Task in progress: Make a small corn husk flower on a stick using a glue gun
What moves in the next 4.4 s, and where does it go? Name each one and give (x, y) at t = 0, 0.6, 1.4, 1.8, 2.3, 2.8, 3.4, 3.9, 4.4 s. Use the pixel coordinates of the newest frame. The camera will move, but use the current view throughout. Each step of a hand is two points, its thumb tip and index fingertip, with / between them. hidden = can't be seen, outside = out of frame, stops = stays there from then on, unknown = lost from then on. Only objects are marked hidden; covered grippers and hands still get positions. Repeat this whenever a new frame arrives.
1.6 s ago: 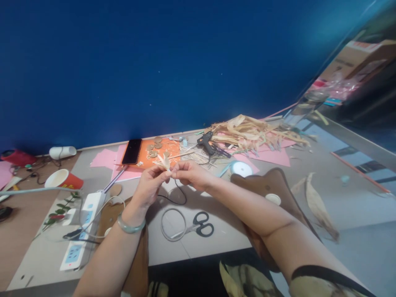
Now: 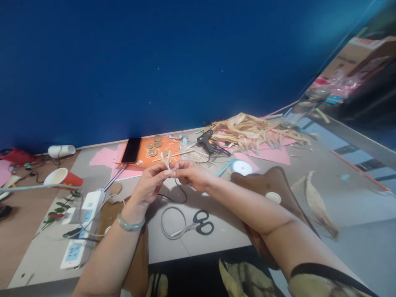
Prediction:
left hand: (172, 171)/(171, 169) (171, 170)/(167, 176) (171, 169)/(165, 173) (169, 165)/(164, 170) stops
right hand: (170, 174)/(178, 173) (171, 173)/(175, 173) stops

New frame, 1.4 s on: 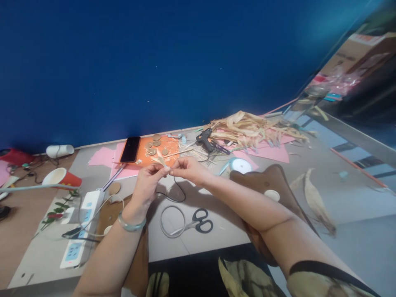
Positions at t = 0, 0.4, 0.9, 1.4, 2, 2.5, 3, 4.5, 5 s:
corn husk flower on a stick: (161, 162) (160, 163) (160, 161) (159, 160) (159, 159) (161, 159) (162, 159) (168, 157) (169, 155)
left hand: (170, 168)/(164, 172) (168, 164)/(163, 169) (169, 166)/(166, 169) (168, 166)/(166, 170) (167, 165)/(165, 171) (169, 167)/(165, 170) (170, 167)/(166, 170) (170, 166)/(168, 167) (173, 167)/(175, 166)

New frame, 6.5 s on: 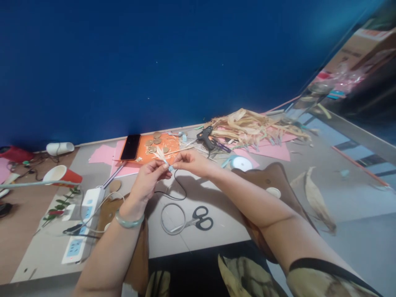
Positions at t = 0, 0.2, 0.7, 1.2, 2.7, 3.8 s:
light blue ribbon: (171, 170) (171, 170) (171, 171) (171, 170) (170, 166) (188, 169)
right hand: (172, 166)/(174, 166) (172, 166)/(174, 166) (171, 166)/(175, 166) (171, 166)/(173, 167) (169, 168)/(171, 168) (206, 146)/(209, 137)

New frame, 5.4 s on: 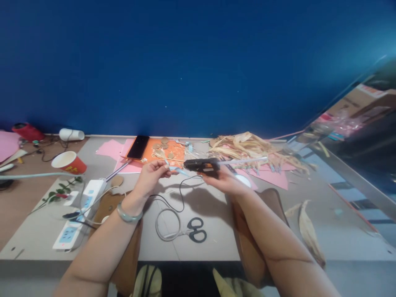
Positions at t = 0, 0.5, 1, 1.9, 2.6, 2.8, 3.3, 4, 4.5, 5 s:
corn husk flower on a stick: (162, 157) (167, 158) (169, 159) (169, 159) (169, 159) (168, 159) (167, 158) (159, 155) (160, 156) (170, 160)
black hot glue gun: (204, 166) (197, 173) (196, 174) (196, 175) (196, 175) (196, 175) (196, 175) (197, 189) (212, 153) (221, 146)
light blue ribbon: (182, 172) (175, 172) (175, 172) (175, 172) (176, 172) (176, 172) (176, 171) (176, 167) (183, 172) (194, 181)
left hand: (172, 165)/(167, 167) (176, 167)/(170, 169) (177, 169)/(172, 171) (177, 170)/(175, 173) (177, 170)/(174, 173) (176, 169)/(173, 173) (175, 169)/(172, 171) (169, 163)/(165, 165) (170, 164)/(165, 166) (177, 173)/(173, 173)
right hand: (203, 176)/(197, 171) (198, 183)/(191, 177) (197, 183)/(193, 179) (199, 181)/(202, 185) (200, 181)/(201, 183) (200, 182)/(201, 184) (200, 182)/(201, 184) (204, 191)/(196, 188) (212, 163)/(210, 153) (220, 157)/(221, 146)

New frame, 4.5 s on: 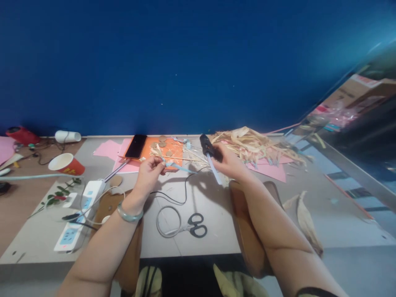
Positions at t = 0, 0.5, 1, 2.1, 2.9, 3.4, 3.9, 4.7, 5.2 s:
corn husk flower on a stick: (158, 153) (168, 157) (171, 159) (175, 163) (175, 166) (173, 164) (172, 163) stops
black hot glue gun: (209, 148) (218, 142) (222, 142) (224, 146) stops
light blue ribbon: (182, 169) (192, 177) (194, 179) (183, 174) (183, 175) (188, 173) (195, 178) (197, 178) (198, 179)
left hand: (168, 162)/(163, 163) (175, 170)/(171, 170) (177, 171)/(173, 172) (182, 174)/(177, 175) (182, 174)/(175, 175) (181, 172)/(174, 172) stops
right hand: (210, 159)/(208, 149) (218, 152)/(219, 142) (219, 152)/(226, 140) (185, 175)/(184, 178) (185, 177)/(188, 177) (194, 172)/(192, 171) (200, 166)/(204, 172) (212, 153)/(208, 142) (230, 157)/(233, 155)

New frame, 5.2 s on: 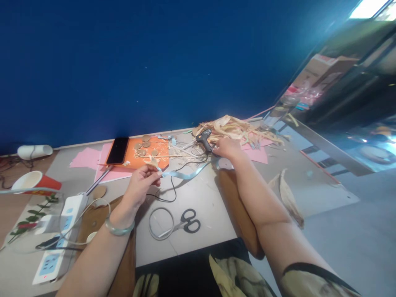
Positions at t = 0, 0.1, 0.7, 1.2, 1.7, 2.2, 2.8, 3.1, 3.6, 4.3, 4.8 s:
corn husk flower on a stick: (153, 163) (153, 164) (153, 165) (147, 165) (146, 165) (146, 165) (149, 166) (148, 166) (147, 165) (144, 165) (142, 165)
light blue ribbon: (184, 176) (185, 175) (185, 175) (169, 167) (169, 165) (168, 165) (169, 167) (169, 167) (166, 167) (168, 174) (205, 149)
left hand: (163, 172)/(157, 171) (163, 172)/(157, 171) (163, 172)/(157, 172) (159, 167)/(154, 168) (159, 167)/(157, 166) (159, 166)/(156, 166) (163, 168)/(158, 168) (163, 169)/(158, 168) (162, 168)/(158, 168) (157, 166)/(153, 166) (156, 165)/(153, 166)

